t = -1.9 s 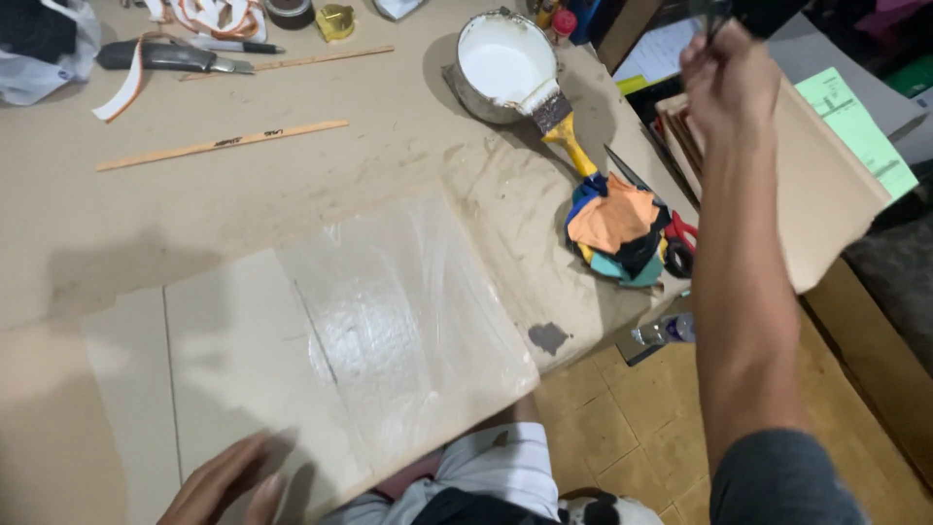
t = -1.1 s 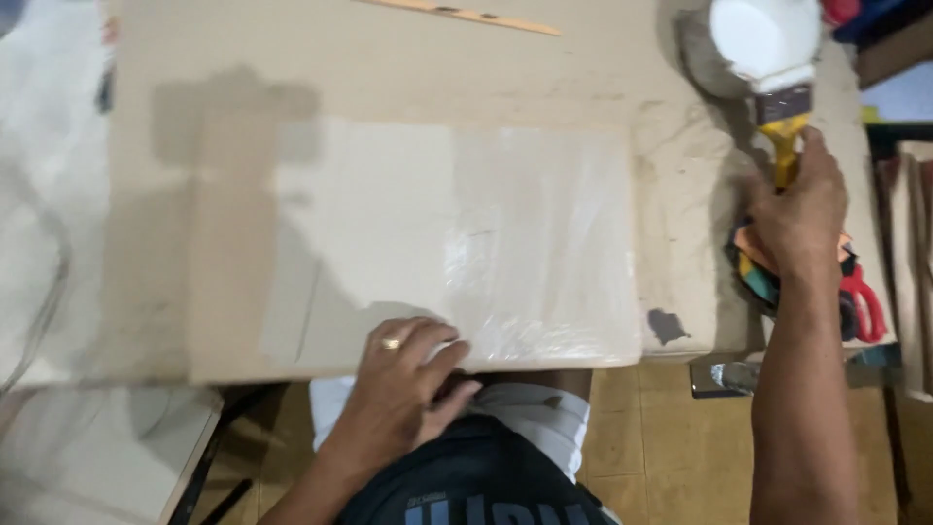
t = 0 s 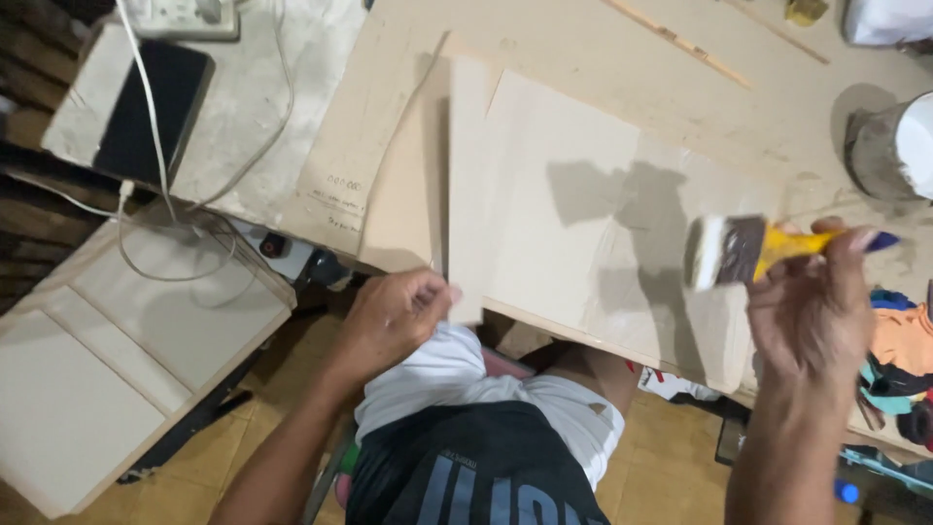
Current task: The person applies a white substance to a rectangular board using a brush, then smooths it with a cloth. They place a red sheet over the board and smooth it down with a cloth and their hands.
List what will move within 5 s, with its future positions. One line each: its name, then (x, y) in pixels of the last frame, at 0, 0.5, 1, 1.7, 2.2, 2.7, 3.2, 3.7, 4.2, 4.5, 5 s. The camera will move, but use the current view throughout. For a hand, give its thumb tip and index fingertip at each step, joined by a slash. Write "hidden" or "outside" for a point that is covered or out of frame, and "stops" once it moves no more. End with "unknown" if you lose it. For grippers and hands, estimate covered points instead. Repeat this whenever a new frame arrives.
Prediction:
yellow and blue paintbrush: (790, 245) (715, 216) (538, 262) (514, 271) (772, 77) (792, 278) (694, 235) (631, 128) (868, 115) outside outside
narrow grey cardboard strip: (466, 193) (492, 236) (507, 210) (505, 203) (450, 162) (527, 218) (516, 204) (520, 185) (541, 196) (562, 216) (408, 153)
left hand: (458, 292)/(450, 317) (453, 344)/(460, 353) (469, 306)/(467, 331) (466, 303)/(464, 338) (366, 282)/(375, 245) (614, 91)/(618, 96) (521, 327)/(503, 301) (528, 311)/(512, 290) (535, 281)/(526, 260) (528, 290)/(531, 253) (400, 241)/(378, 197)
right hand: (864, 227)/(820, 228) (710, 213)/(714, 202) (497, 279)/(505, 248) (496, 275)/(488, 255) (760, 63)/(762, 62) (789, 286)/(780, 256) (657, 239)/(678, 213) (619, 135)/(613, 124) (843, 102)/(860, 98) outside outside

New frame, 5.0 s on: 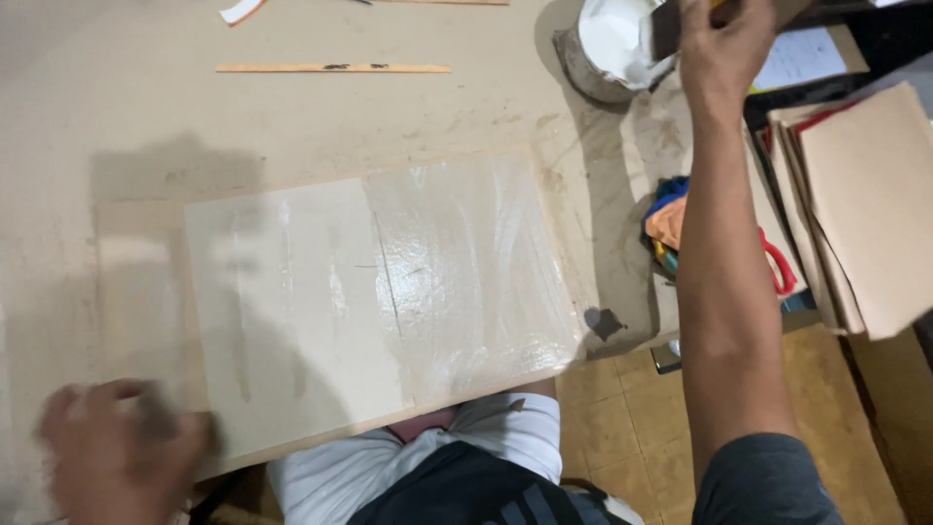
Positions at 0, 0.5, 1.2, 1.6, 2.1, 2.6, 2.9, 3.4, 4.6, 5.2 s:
yellow and blue paintbrush: (707, 9) (719, 46) (224, 349) (235, 371) (261, 280) (212, 351) (165, 178) (299, 271) (375, 414) (294, 337)
narrow grey cardboard strip: (157, 328) (117, 342) (54, 376) stops
left hand: (193, 423)/(149, 393) (228, 438)/(225, 418) (347, 444)/(313, 424) (305, 452)/(309, 425) (301, 459)/(306, 428) (321, 450)/(310, 423) (317, 460)/(313, 425) (324, 452)/(318, 420) (347, 444)/(326, 418) (350, 441)/(324, 413)
right hand: outside/(704, 7) (692, 44)/(707, 40) (221, 374)/(224, 373) (248, 424)/(216, 396) (275, 301)/(262, 298) (228, 375)/(219, 355) (172, 197)/(164, 184) (305, 283)/(313, 283) (401, 401)/(349, 417) (280, 355)/(289, 358)

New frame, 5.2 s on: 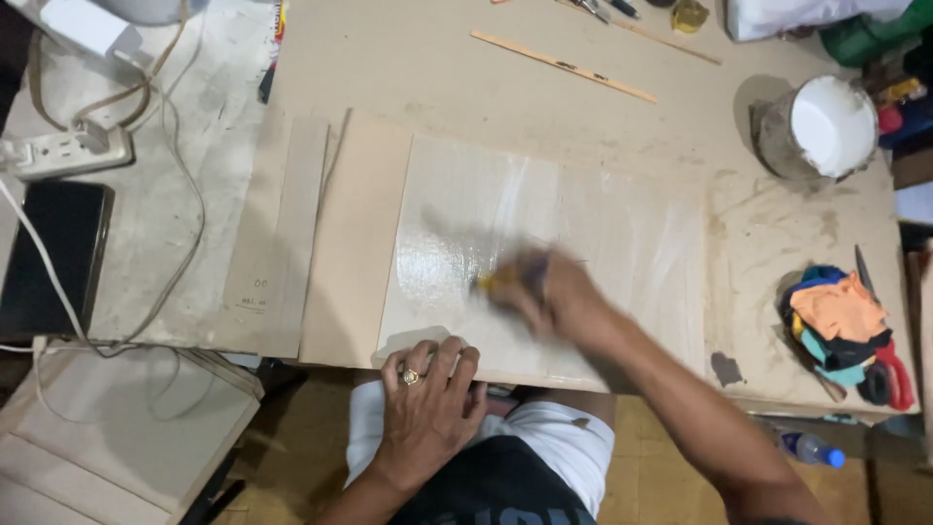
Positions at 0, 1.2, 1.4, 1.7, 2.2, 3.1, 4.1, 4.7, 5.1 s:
yellow and blue paintbrush: (503, 277) (540, 365) (541, 374) (579, 379) (539, 369) (483, 319) (412, 368) (460, 241) (460, 247)
left hand: (481, 388)/(469, 355) (466, 379)/(481, 328) (447, 202)/(474, 196) (445, 198)/(461, 197) (434, 198)/(452, 200) (464, 185)/(467, 190) (470, 175)/(474, 163) (478, 179)/(474, 149) (478, 174)/(471, 169)
right hand: (494, 287)/(483, 294) (535, 364)/(515, 350) (535, 372)/(522, 362) (559, 398)/(547, 383) (555, 377)/(535, 366) (490, 354)/(494, 323) (400, 386)/(394, 379) (444, 254)/(441, 244) (452, 274)/(451, 265)

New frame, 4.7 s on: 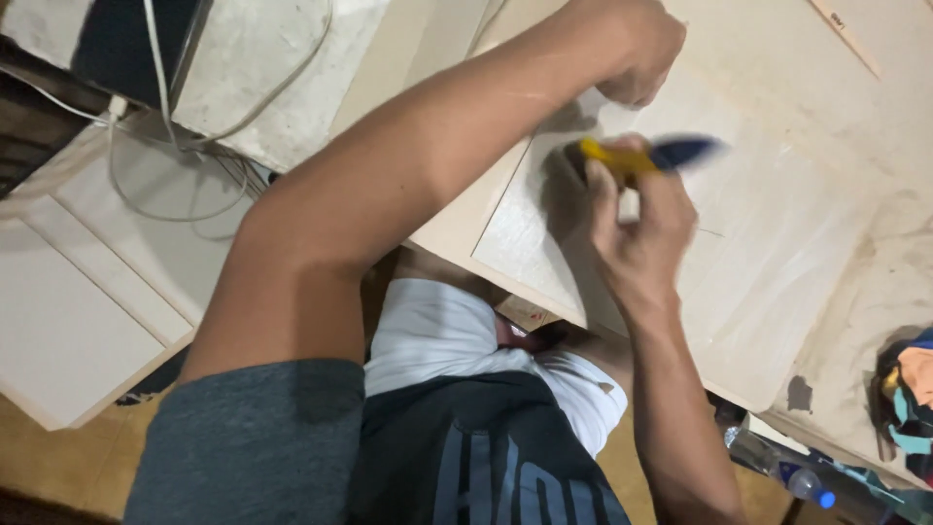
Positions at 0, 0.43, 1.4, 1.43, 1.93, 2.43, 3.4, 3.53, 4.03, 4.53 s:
yellow and blue paintbrush: (630, 157) (616, 165) (672, 342) (695, 322) (600, 121) (687, 221) (762, 365) (814, 389) (835, 333) (795, 51)
left hand: (641, 93)/(649, 54) (634, 88)/(628, 78) (581, 87)/(602, 84) (580, 85)/(601, 82) (636, 88)/(636, 62) (583, 130)/(589, 99) (608, 148)/(653, 111) (607, 197)/(644, 164) (620, 309)/(621, 273) (585, 332)/(586, 283)
right hand: (603, 166)/(603, 153) (592, 192)/(592, 181) (641, 363)/(649, 396) (639, 349)/(642, 371) (583, 151)/(578, 142) (675, 232)/(664, 214) (721, 357)/(728, 338) (790, 384)/(794, 366) (777, 327)/(794, 310) (759, 78)/(770, 61)

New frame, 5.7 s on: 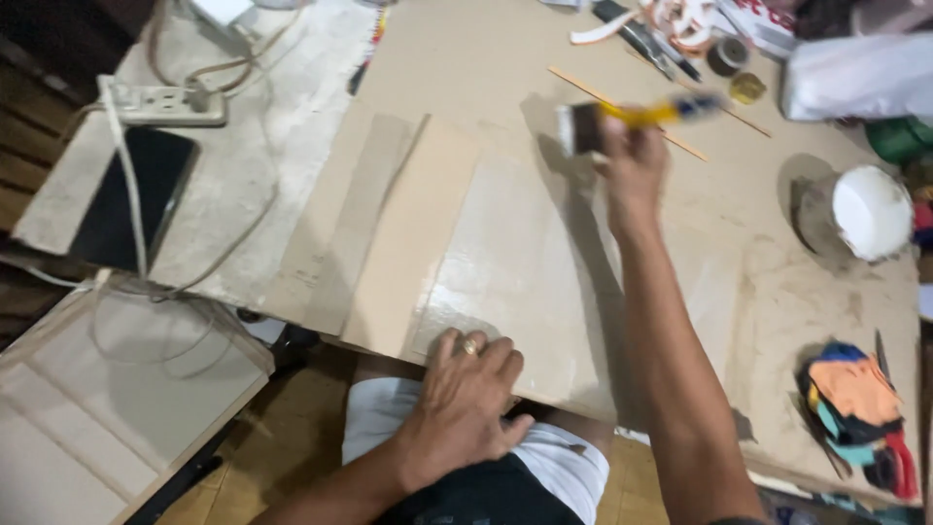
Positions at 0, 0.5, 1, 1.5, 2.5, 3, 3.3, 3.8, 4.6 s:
yellow and blue paintbrush: (639, 117) (849, 295) stops
left hand: (535, 415)/(512, 366) (546, 340)/(554, 294) (562, 343)/(563, 276) (557, 341)/(579, 280) (552, 337)/(573, 280) (549, 339)/(585, 274) (552, 340)/(586, 274) (552, 343)/(586, 273) (558, 342)/(596, 267)
right hand: (609, 122)/(614, 112) (865, 290)/(843, 291) (776, 324)/(770, 308) (741, 334)/(739, 318) unknown

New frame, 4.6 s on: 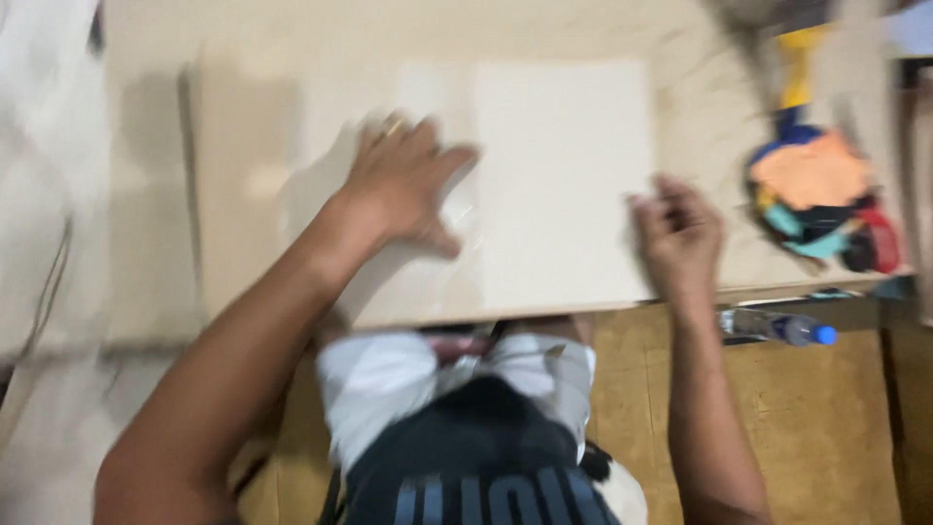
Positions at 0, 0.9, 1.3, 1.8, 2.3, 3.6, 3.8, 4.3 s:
rectangular grey cardboard panel: (566, 185) (551, 188) (561, 191) (575, 181) (592, 178) (576, 174) stops
rectangular grey cardboard panel: (391, 193) (391, 193) (391, 193) (391, 193) (414, 186) (353, 191) stops
flat wooden stick with black writing: outside outside outside outside outside outside outside (420, 172)
left hand: (455, 255)/(474, 155) (452, 256)/(455, 152) (214, 241)/(193, 194) (288, 219)/(286, 184) (338, 211)/(318, 189) (305, 223)/(275, 177) (360, 213)/(352, 176) (482, 246)/(472, 193)
right hand: (639, 198)/(655, 182) (623, 206)/(643, 191) (583, 222)/(587, 200) (605, 193)/(602, 174) (539, 170)/(548, 134) outside (572, 28)/(560, 19) (540, 271)/(540, 257)

